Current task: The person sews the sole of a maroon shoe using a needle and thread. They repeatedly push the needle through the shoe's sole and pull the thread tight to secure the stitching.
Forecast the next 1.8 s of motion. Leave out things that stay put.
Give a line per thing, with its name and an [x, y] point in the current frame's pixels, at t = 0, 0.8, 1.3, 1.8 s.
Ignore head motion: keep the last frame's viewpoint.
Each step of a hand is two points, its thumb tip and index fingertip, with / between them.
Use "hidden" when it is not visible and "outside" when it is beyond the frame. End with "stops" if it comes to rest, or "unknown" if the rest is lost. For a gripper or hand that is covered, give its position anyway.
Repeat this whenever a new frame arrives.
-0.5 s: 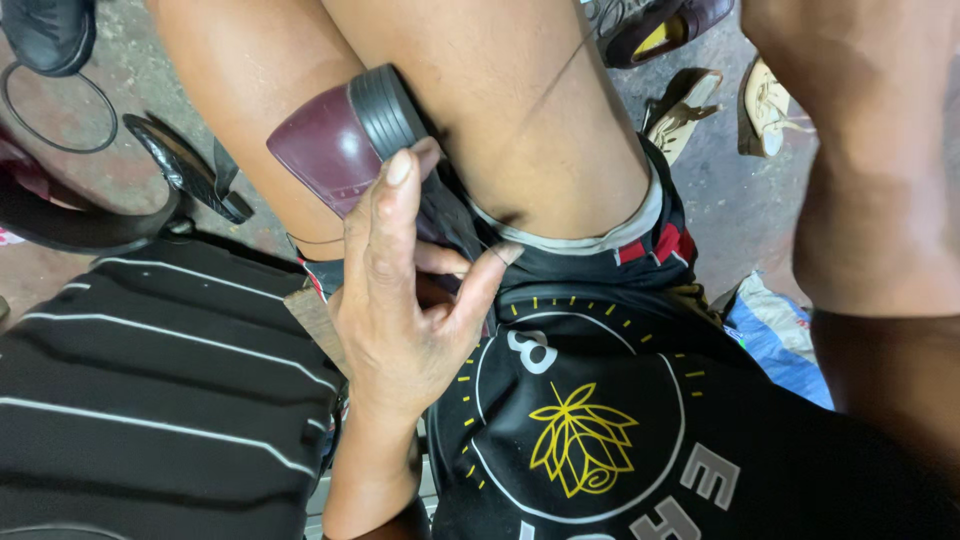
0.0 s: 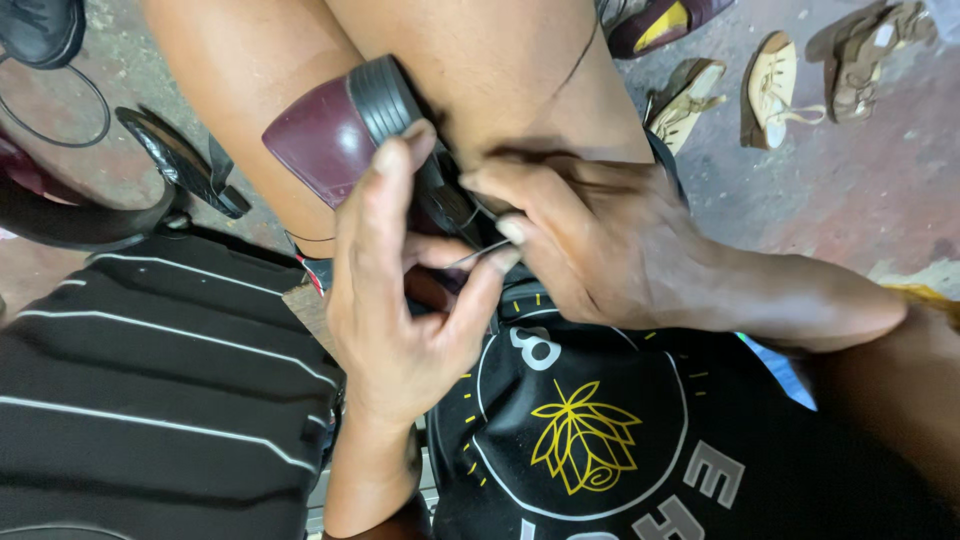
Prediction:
maroon leather shoe: [360, 168] [371, 199] stops
black thread: [483, 249] [480, 200] [465, 198] [466, 207]
left hand: [480, 261]/[389, 177] [362, 267]/[348, 311] [323, 263]/[299, 289] [398, 222]/[383, 221]
right hand: [522, 221]/[504, 167] [432, 279]/[443, 118] [436, 267]/[445, 106] [508, 289]/[505, 116]

